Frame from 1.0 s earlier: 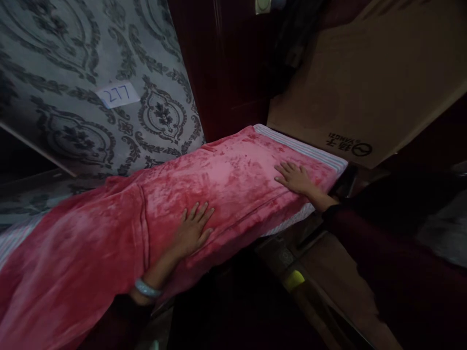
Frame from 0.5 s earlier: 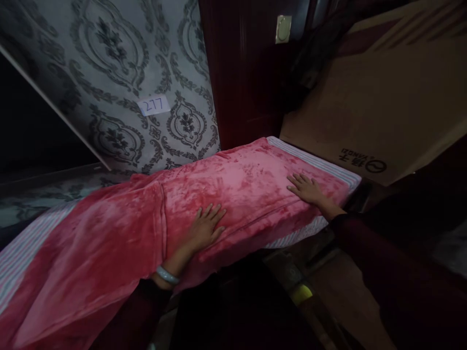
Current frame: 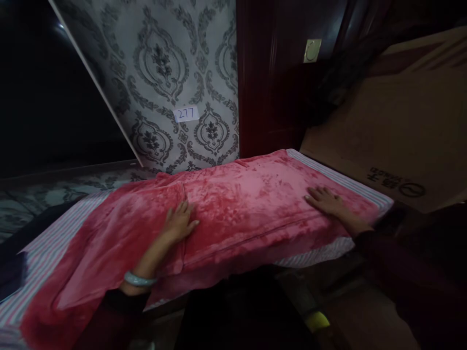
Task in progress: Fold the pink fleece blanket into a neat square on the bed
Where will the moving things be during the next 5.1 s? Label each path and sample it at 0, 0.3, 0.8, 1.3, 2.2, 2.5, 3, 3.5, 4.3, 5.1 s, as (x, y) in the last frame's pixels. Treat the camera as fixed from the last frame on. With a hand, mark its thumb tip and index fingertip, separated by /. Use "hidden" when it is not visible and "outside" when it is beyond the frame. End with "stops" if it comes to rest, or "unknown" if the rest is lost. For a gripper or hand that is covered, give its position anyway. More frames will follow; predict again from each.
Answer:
left hand: (196, 219)/(194, 204) (186, 205)/(180, 195) (186, 205)/(180, 196) (183, 206)/(179, 198) (181, 209)/(178, 200) (181, 210)/(178, 200) (184, 210)/(180, 200) (185, 210)/(181, 200) (187, 208)/(182, 198) (187, 204)/(181, 196)
right hand: (303, 196)/(303, 188) (242, 207)/(239, 194) (287, 190)/(287, 182) (232, 191)/(227, 184) (225, 185)/(221, 180) (273, 167)/(274, 164) (222, 183)/(221, 177) (238, 176)/(240, 172) (265, 193)/(266, 185) (279, 207)/(279, 197)

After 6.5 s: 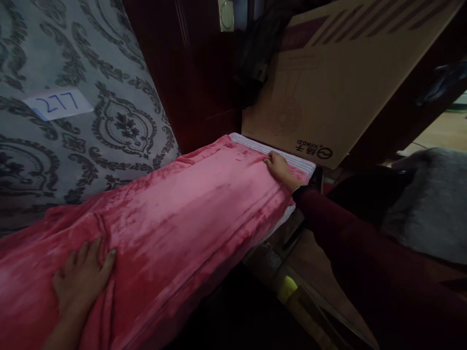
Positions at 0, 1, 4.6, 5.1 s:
pink fleece blanket: (161, 228) (162, 232) (158, 251) (158, 251)
left hand: (108, 248)/(97, 233) (109, 245)/(97, 240) (94, 284)/(87, 267) outside
right hand: (265, 164)/(265, 163) (267, 167)/(266, 166) (262, 184)/(257, 177) unknown

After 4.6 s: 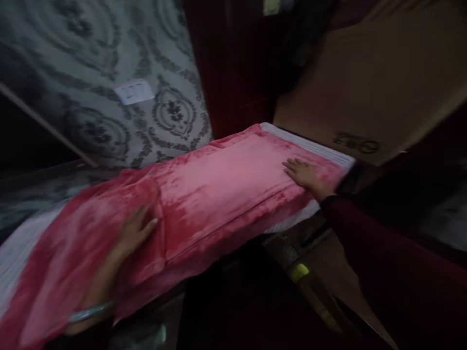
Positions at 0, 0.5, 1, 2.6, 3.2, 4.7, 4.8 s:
pink fleece blanket: (193, 204) (193, 204) (189, 209) (203, 206) (203, 208) (201, 203) (201, 203)
left hand: (153, 218)/(148, 207) (80, 304)/(66, 295) (46, 310)/(37, 305) unknown

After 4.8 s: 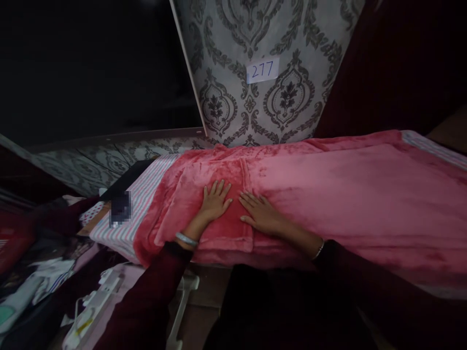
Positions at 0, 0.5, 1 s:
left hand: (230, 199)/(230, 184) (243, 234)/(243, 212) (240, 236)/(247, 224)
right hand: (239, 216)/(238, 199) (272, 231)/(264, 216) (271, 231)/(263, 215)

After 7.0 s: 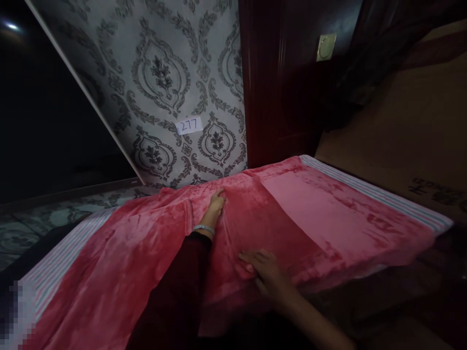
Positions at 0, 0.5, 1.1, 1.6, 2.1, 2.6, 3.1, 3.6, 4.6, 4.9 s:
pink fleece blanket: (212, 238) (204, 242) (205, 246) (204, 251) (201, 248) (198, 251) (203, 247) (202, 246) (202, 250) (202, 250)
left hand: (229, 197)/(225, 188) (217, 197)/(215, 190) (228, 200)/(222, 186) (225, 203)/(219, 196) (216, 200)/(213, 189) (233, 235)/(238, 230) (234, 289)/(240, 276) (233, 288)/(237, 269) (222, 235)/(230, 229) (228, 228)/(232, 228)
right hand: (254, 272)/(235, 256) (244, 283)/(223, 264) (258, 240)/(251, 224) (261, 254)/(256, 234) (243, 274)/(226, 260) (280, 258)/(270, 250) (286, 266)/(276, 254) (285, 263)/(275, 252) (284, 240)/(278, 235) (284, 251)/(269, 244)

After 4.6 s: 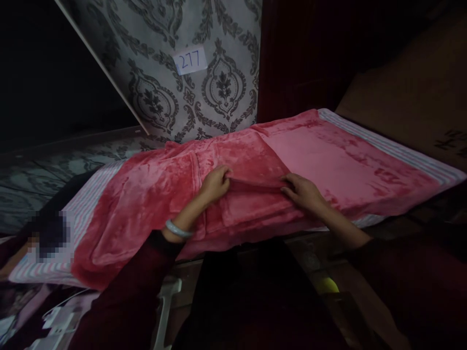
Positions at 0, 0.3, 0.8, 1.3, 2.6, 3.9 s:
left hand: (225, 181)/(233, 176) (230, 177)/(234, 177) (225, 211)/(245, 201) (238, 226)/(241, 216) (228, 212)/(234, 205) (229, 211)/(232, 205)
right hand: (283, 186)/(277, 183) (282, 193)/(269, 188) (255, 193)/(247, 183) (266, 195)/(255, 187) (259, 172)/(252, 174) (239, 180)/(235, 182)

